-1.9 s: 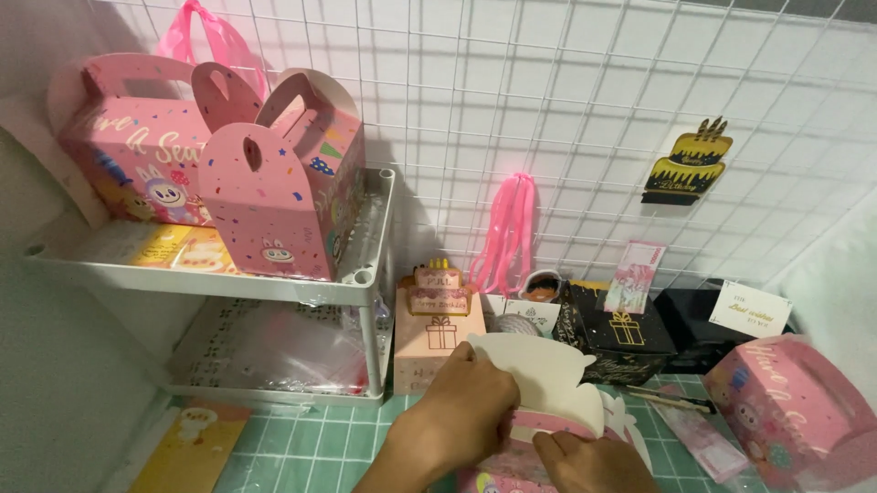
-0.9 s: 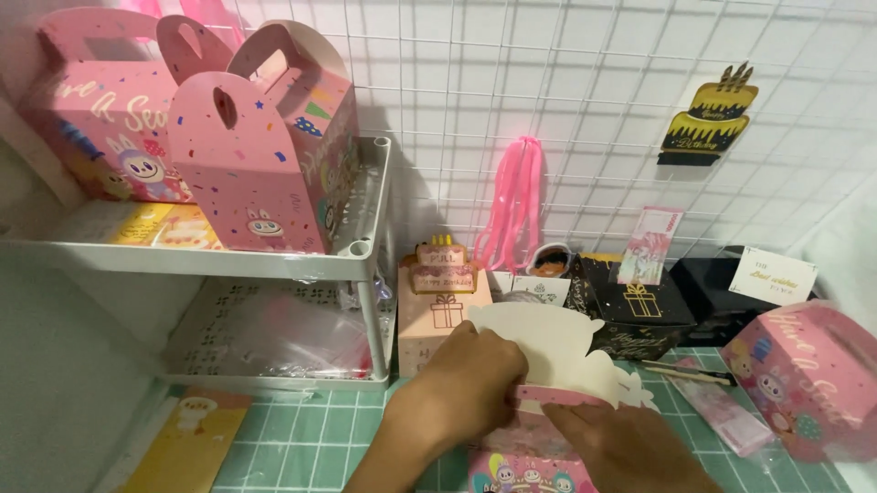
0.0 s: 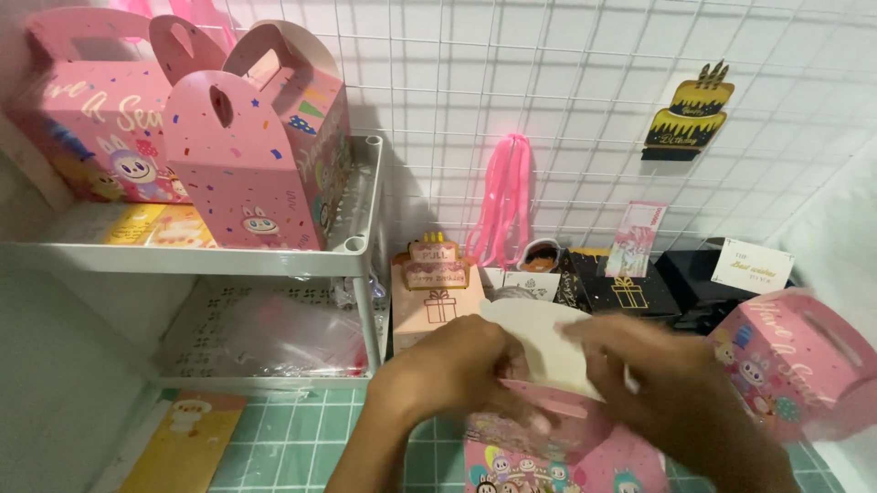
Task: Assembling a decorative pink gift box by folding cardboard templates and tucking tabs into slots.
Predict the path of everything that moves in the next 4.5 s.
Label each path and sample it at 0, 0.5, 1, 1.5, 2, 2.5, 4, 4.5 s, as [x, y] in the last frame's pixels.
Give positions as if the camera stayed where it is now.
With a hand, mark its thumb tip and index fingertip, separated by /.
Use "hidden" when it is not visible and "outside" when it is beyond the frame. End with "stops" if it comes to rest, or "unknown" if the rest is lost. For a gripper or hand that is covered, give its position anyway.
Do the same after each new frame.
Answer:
pink cartoon gift box with handle: [540, 386] [544, 386] [538, 394] [540, 399] [538, 402] [532, 403] [537, 407] [529, 391]
left hand: [537, 430]/[502, 392] [522, 328]/[523, 316] [527, 339]/[517, 335] [520, 357]/[524, 341] [512, 349]/[517, 340] [514, 352]/[516, 343] [502, 350]/[498, 334] [559, 358]/[530, 332]
right hand: [589, 358]/[565, 342] [566, 319]/[563, 322] [565, 326]/[564, 343] [551, 350]/[544, 340] [539, 345]/[541, 348] [542, 350]/[559, 360] [553, 353]/[565, 351] [628, 344]/[608, 336]

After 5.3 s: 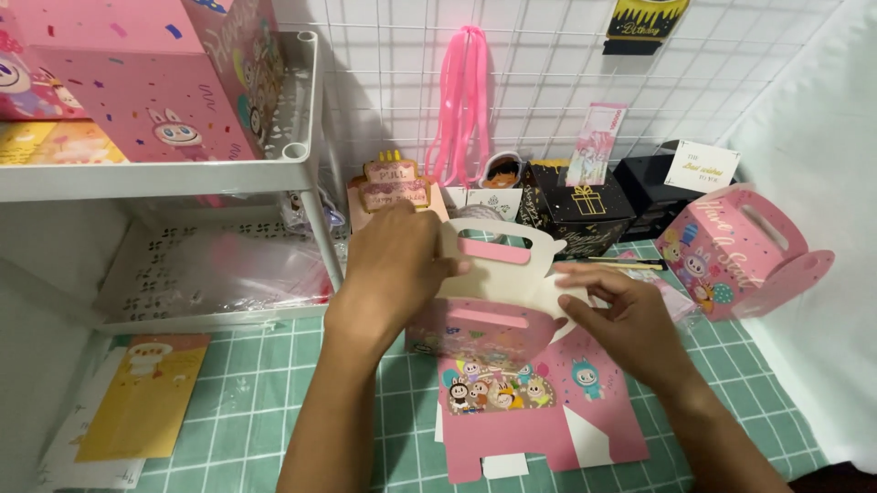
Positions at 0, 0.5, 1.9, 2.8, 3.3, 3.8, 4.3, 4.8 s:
pink cartoon gift box with handle: [488, 297] [487, 297] [487, 309] [488, 312] [485, 312] [484, 316] [481, 310] [487, 326]
left hand: [458, 270]/[433, 260] [429, 271]/[422, 278] [401, 315]/[396, 283] [470, 345]/[441, 293] [468, 333]/[428, 284] [416, 275]/[398, 238] [420, 283]/[419, 266] [419, 297]/[428, 301]
right hand: [565, 300]/[558, 285] [566, 304]/[565, 264] [565, 332]/[555, 323] [536, 333]/[555, 292] [525, 332]/[536, 303] [555, 283]/[558, 251] [521, 284]/[532, 284] [516, 297]/[507, 288]

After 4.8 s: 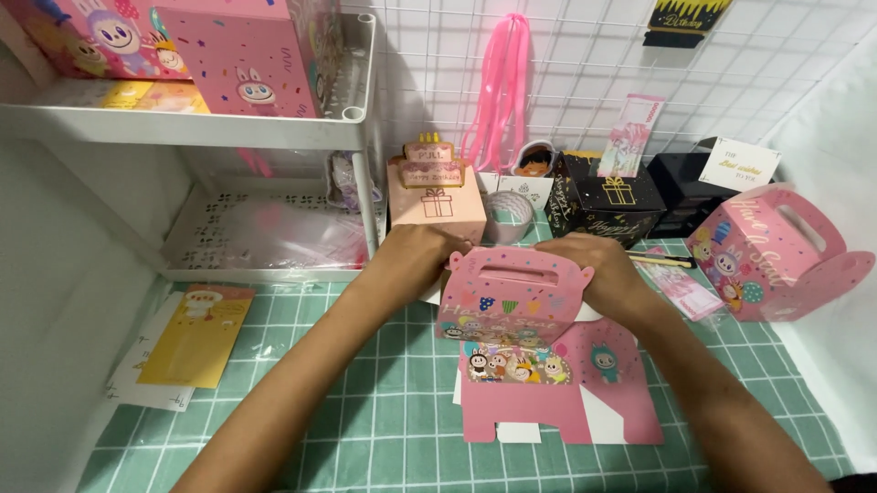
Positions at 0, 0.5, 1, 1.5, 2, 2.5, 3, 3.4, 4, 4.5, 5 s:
pink cartoon gift box with handle: [511, 294] [510, 299] [505, 297] [507, 298] [503, 297] [499, 300] [491, 283] [492, 270] stops
left hand: [448, 263]/[457, 268] [455, 279]/[478, 271] [469, 270]/[483, 254] [486, 268]/[500, 236] [494, 274]/[508, 261] [475, 267]/[507, 261] [472, 226]/[461, 247] [488, 253]/[468, 248] [490, 255]/[489, 238] [491, 257]/[489, 237] [465, 261]/[473, 242]
right hand: [541, 269]/[533, 260] [533, 274]/[526, 260] [559, 268]/[548, 221] [560, 303]/[568, 238] [532, 291]/[556, 262] [529, 295]/[546, 267] [526, 275]/[549, 235] [522, 261]/[550, 216] [533, 239]/[552, 215] [529, 231]/[539, 217] [512, 237]/[512, 233]

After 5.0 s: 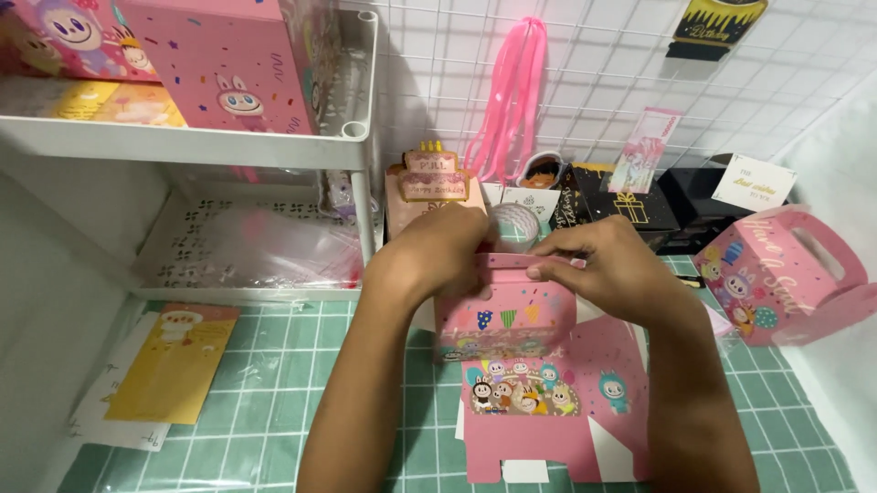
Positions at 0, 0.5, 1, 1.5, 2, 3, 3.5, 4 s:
left hand: [474, 291]/[482, 269] [472, 296]/[480, 276] [476, 299]/[478, 271] [472, 300]/[479, 272] [467, 275]/[477, 274] [448, 264]/[474, 273] [468, 271]/[472, 270] [484, 262]/[492, 268]
right hand: [528, 269]/[528, 265] [532, 285]/[539, 279] [529, 278]/[534, 281] [526, 270]/[518, 263] [526, 273]/[520, 266] [525, 276]/[526, 270] [527, 281]/[528, 275] [538, 279]/[549, 286]

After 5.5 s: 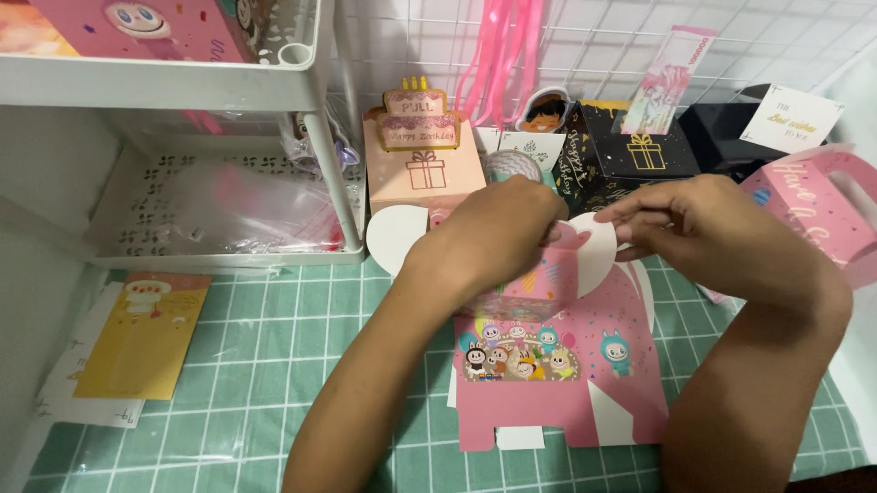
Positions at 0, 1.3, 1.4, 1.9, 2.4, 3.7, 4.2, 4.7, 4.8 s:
left hand: [515, 232]/[524, 248] [570, 244]/[520, 240] [570, 245]/[518, 240] [574, 248]/[512, 234] [569, 247]/[518, 236] [565, 242]/[539, 241] stops
right hand: [628, 226]/[599, 230] [609, 235]/[586, 230] [609, 236]/[587, 229] [605, 238]/[588, 233] [605, 234]/[588, 234] [609, 239]/[587, 233] [603, 240]/[593, 226] [593, 248]/[594, 239] [585, 246]/[587, 238]

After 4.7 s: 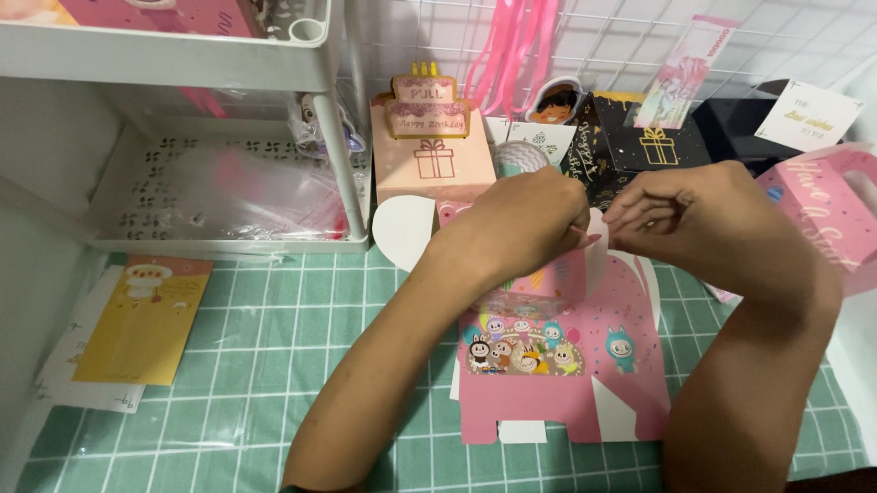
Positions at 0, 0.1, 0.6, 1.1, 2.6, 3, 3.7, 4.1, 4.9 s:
pink cartoon gift box with handle: [515, 264] [517, 265] [518, 265] [517, 265] [523, 267] [521, 265] [521, 265] [525, 267] [540, 310]
left hand: [575, 238]/[541, 239] [573, 238]/[546, 240] [577, 243]/[547, 238] [569, 230]/[532, 232] [547, 227]/[536, 233] [544, 230]/[534, 231] [541, 229]/[532, 233] [548, 227]/[537, 236] [530, 243]/[606, 242]
right hand: [607, 243]/[609, 234] [599, 241]/[601, 233] [606, 245]/[606, 239] [609, 246]/[605, 231] [605, 248]/[600, 243] [603, 242]/[595, 263] [608, 241]/[606, 266] [618, 267]/[613, 255] [592, 221]/[585, 211]

